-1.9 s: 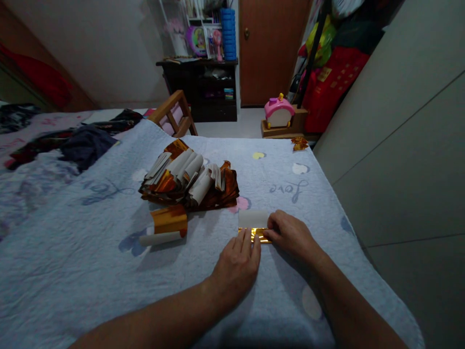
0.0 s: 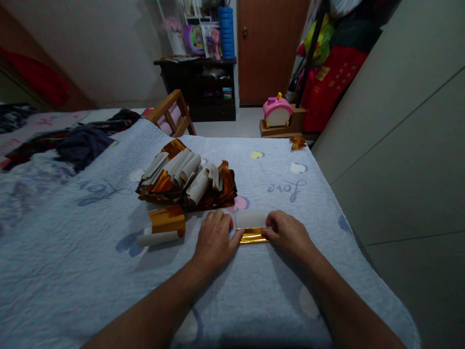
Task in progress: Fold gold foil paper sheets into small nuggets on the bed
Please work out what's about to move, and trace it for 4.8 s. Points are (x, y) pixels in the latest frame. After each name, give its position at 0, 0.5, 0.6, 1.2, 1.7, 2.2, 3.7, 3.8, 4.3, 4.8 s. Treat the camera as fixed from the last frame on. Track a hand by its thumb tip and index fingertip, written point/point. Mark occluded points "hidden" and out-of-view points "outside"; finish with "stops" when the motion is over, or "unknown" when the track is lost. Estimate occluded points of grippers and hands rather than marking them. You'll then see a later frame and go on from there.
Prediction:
gold foil paper sheet with white backing: (252, 228) (253, 227) (254, 227) (257, 225) (255, 223) (252, 218) stops
left hand: (240, 229)/(233, 231) (243, 234)/(239, 233) (243, 234)/(241, 233) (245, 232)/(245, 229) (244, 224)/(247, 227) (242, 219)/(244, 221) (240, 217)/(242, 215) (240, 217)/(242, 215) (240, 218)/(243, 216) (242, 221)/(244, 222)
right hand: (266, 229)/(268, 228) (266, 230)/(268, 223) (266, 230)/(268, 221) (265, 232)/(256, 222) (263, 229)/(254, 219) (261, 228)/(255, 219) (261, 222)/(263, 228) (262, 222)/(263, 228) (263, 222)/(262, 226) (264, 220)/(266, 229)

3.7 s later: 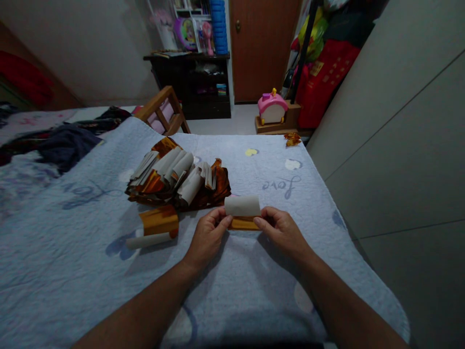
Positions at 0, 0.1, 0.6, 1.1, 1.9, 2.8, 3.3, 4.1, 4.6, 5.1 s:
left hand: (234, 216)/(236, 214) (234, 216)/(236, 213) (234, 217)/(237, 215) (236, 219)/(238, 221) (235, 222)/(236, 216) (242, 232)/(244, 228) (241, 231)/(247, 226) (244, 238)/(246, 228) (240, 226)/(244, 227) (238, 225)/(241, 226)
right hand: (255, 221)/(257, 226) (256, 220)/(257, 226) (257, 220)/(256, 224) (258, 217)/(260, 226) (260, 218)/(259, 215) (245, 226)/(254, 222) (263, 223)/(270, 215) (261, 230)/(254, 228) (262, 226)/(255, 226) (259, 232)/(251, 236)

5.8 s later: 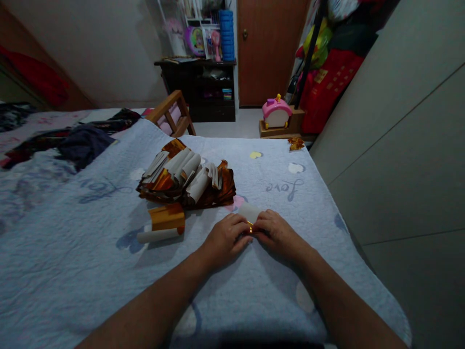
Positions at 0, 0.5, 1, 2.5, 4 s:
left hand: (250, 238)/(253, 233) (248, 231)/(248, 235) stops
right hand: (254, 234)/(250, 235) (256, 227)/(255, 232) (257, 225)/(258, 230) stops

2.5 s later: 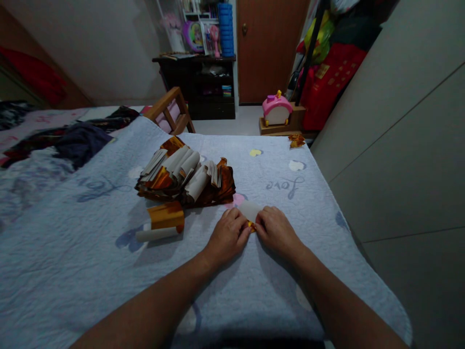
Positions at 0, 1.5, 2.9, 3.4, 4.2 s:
left hand: (249, 226)/(248, 232) (250, 229)/(255, 226) (249, 229)/(254, 228) (248, 228)/(245, 204) (250, 227)/(237, 194)
right hand: (257, 222)/(257, 226) (256, 225)/(257, 227) (261, 222)/(255, 210) (257, 224)/(253, 205) (252, 225)/(252, 207)

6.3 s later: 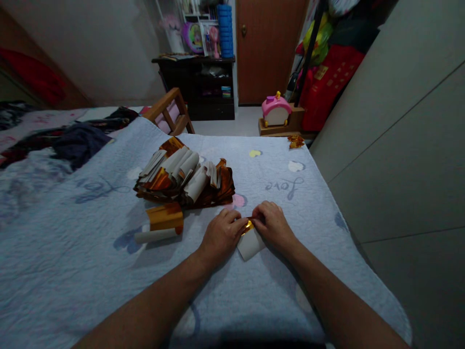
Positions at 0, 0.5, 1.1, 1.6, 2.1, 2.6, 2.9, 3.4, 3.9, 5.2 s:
right hand: (254, 217)/(252, 219) (252, 223)/(247, 224) (250, 224)/(249, 229) (250, 225)/(248, 230) (253, 227)/(248, 230) (259, 228)/(245, 230) (261, 228)/(247, 232) (268, 225)/(255, 229) (265, 225)/(252, 230) (262, 229)/(249, 230)

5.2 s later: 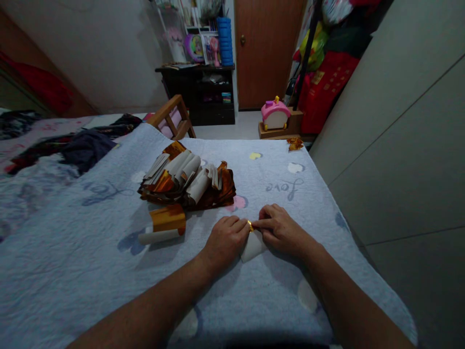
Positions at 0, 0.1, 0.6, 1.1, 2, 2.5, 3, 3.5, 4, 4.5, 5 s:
gold foil paper sheet with white backing: (253, 241) (253, 242) (253, 240) (248, 240) (245, 243) (248, 241) (246, 236) (249, 237) (250, 236) (250, 232) (248, 230)
left hand: (248, 230)/(249, 230) (248, 230)/(249, 230) (245, 230)/(252, 225) (242, 230)/(236, 232) (242, 239)/(236, 230) (244, 242)/(239, 233) (242, 229)/(242, 230) (241, 226)/(238, 223) (244, 228)/(242, 228) (241, 222)/(248, 223) (241, 224)/(247, 222)
right hand: (263, 229)/(250, 230) (266, 230)/(253, 233) (267, 225)/(261, 230) (251, 226)/(245, 230) (251, 236)/(239, 228) (258, 232)/(248, 231) (259, 233)/(248, 231) (255, 223)/(254, 224) (256, 224)/(256, 223) (258, 219)/(258, 221) (258, 221)/(251, 224)

